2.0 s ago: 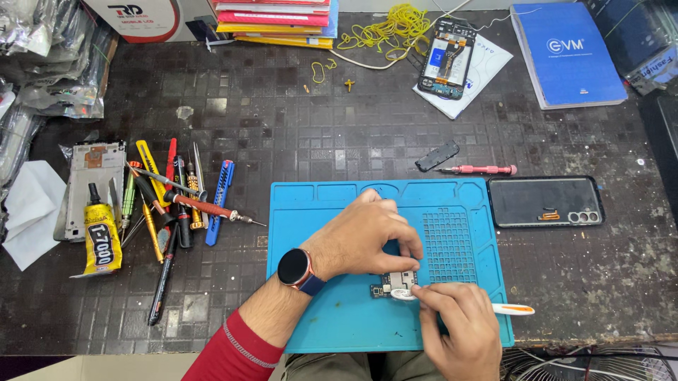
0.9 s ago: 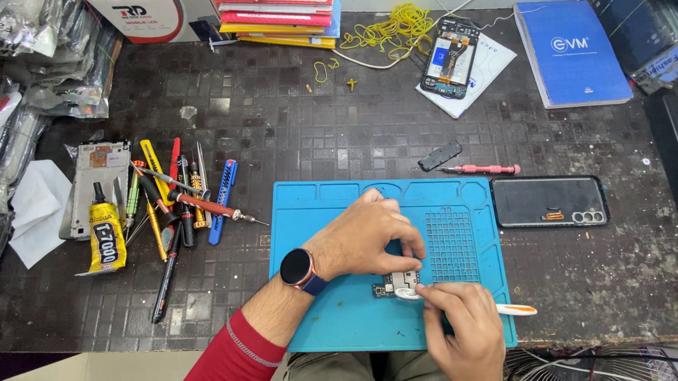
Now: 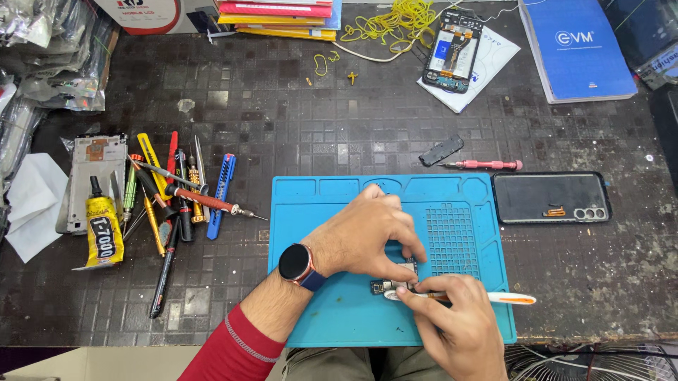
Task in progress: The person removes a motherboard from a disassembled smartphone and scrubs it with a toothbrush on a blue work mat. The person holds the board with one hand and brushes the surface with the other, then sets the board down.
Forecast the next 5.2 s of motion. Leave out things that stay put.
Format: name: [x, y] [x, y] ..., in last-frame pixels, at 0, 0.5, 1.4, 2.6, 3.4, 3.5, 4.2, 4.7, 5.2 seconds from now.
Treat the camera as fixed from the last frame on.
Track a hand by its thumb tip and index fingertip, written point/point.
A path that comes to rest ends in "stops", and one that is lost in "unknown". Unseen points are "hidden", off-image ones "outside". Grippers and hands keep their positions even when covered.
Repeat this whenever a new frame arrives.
white and orange toothbrush: [460, 297] [469, 301] [472, 301] [463, 301] [455, 297] [451, 297] [488, 289] stops
right hand: [418, 309]/[405, 291] [427, 302]/[415, 281] [429, 299]/[431, 278] [417, 305]/[416, 297] [411, 306]/[406, 292] [403, 306]/[399, 292] [445, 298]/[441, 286] [444, 300]/[443, 292] [444, 300]/[442, 292]

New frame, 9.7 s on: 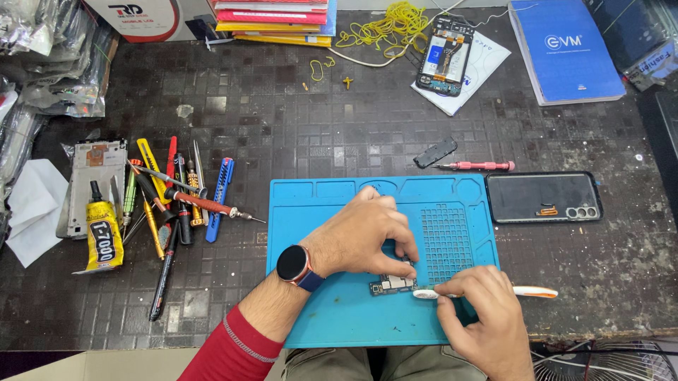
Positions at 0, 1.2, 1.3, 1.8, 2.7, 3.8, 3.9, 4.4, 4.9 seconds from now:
white and orange toothbrush: hidden [483, 291] [481, 291] [442, 299] [450, 296] [462, 294] [456, 295] [466, 295] [465, 307]
left hand: [414, 283]/[407, 266] [413, 282]/[408, 265] [413, 281]/[409, 264] [410, 280]/[404, 266] [408, 281]/[403, 267] [408, 283]/[401, 268] [408, 284]/[401, 268] [411, 282]/[403, 266] [412, 275]/[418, 252]

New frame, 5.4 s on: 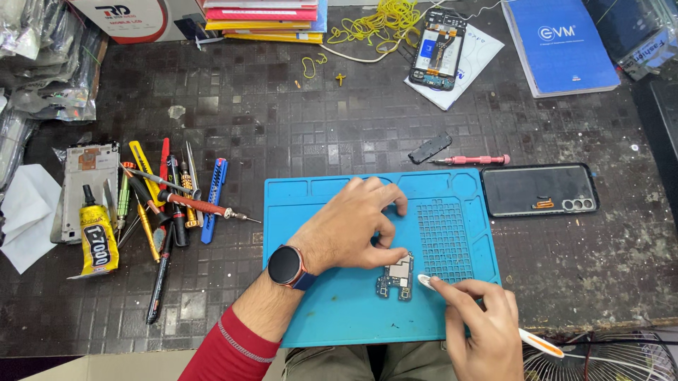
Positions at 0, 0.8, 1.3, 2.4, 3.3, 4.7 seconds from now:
phone motherboard: [397, 275] [385, 286] stops
white and orange toothbrush: [490, 316] [476, 321] [472, 314] [470, 330] [466, 327] [469, 333]
left hand: [401, 261]/[370, 253] [389, 274]/[369, 263] [389, 271]/[368, 262] [391, 273]/[382, 264] stops
right hand: [451, 307]/[436, 281] [437, 313]/[420, 289] [429, 308]/[412, 283] [431, 318]/[409, 288] [427, 314]/[410, 287] [424, 313]/[409, 289]

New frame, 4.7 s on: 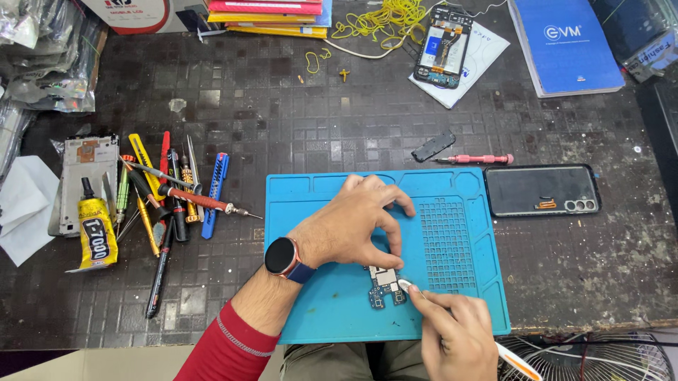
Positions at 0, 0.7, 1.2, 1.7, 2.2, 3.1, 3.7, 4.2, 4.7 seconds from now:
white and orange toothbrush: [470, 331] [470, 324] [471, 333] [469, 331] [469, 322] [469, 308] [469, 312] [471, 306] [471, 313]
left hand: [395, 269]/[387, 260] [394, 270]/[387, 261] [394, 271]/[385, 261] [397, 269]/[386, 260] [390, 270]/[386, 260] [384, 276]/[391, 261] stops
right hand: [426, 311]/[412, 286] [424, 310]/[409, 284] [427, 317]/[410, 290] [431, 312]/[417, 287] [431, 303]/[422, 278] [424, 294]/[412, 273] stops

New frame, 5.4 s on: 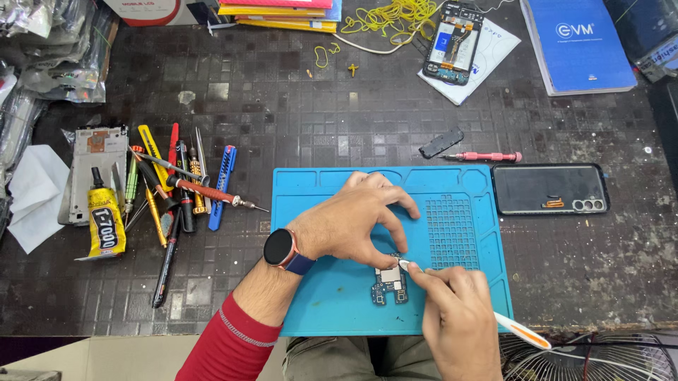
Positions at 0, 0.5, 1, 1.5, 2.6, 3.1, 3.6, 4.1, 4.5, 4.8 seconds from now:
phone motherboard: [389, 278] [390, 281] [389, 279] [389, 279] [388, 281] [389, 281] [390, 278] [395, 277] [392, 279] [376, 285]
white and orange toothbrush: [475, 305] [481, 334] [475, 326] [477, 330] [473, 327] [471, 324] [471, 321] [475, 323] stops
left hand: [389, 270]/[394, 256] [388, 272]/[393, 258] [388, 272]/[394, 258] [388, 272]/[396, 258] [391, 278]/[400, 255] [394, 279]/[405, 252] [395, 275]/[406, 245] [403, 271]/[411, 259] [367, 282]/[403, 268] [365, 298]/[372, 265]
right hand: [430, 294]/[413, 268] [446, 306]/[437, 280] [428, 309]/[413, 283] [436, 310]/[423, 285] [429, 312]/[416, 289] [429, 303]/[425, 295] [432, 303]/[426, 295] stops

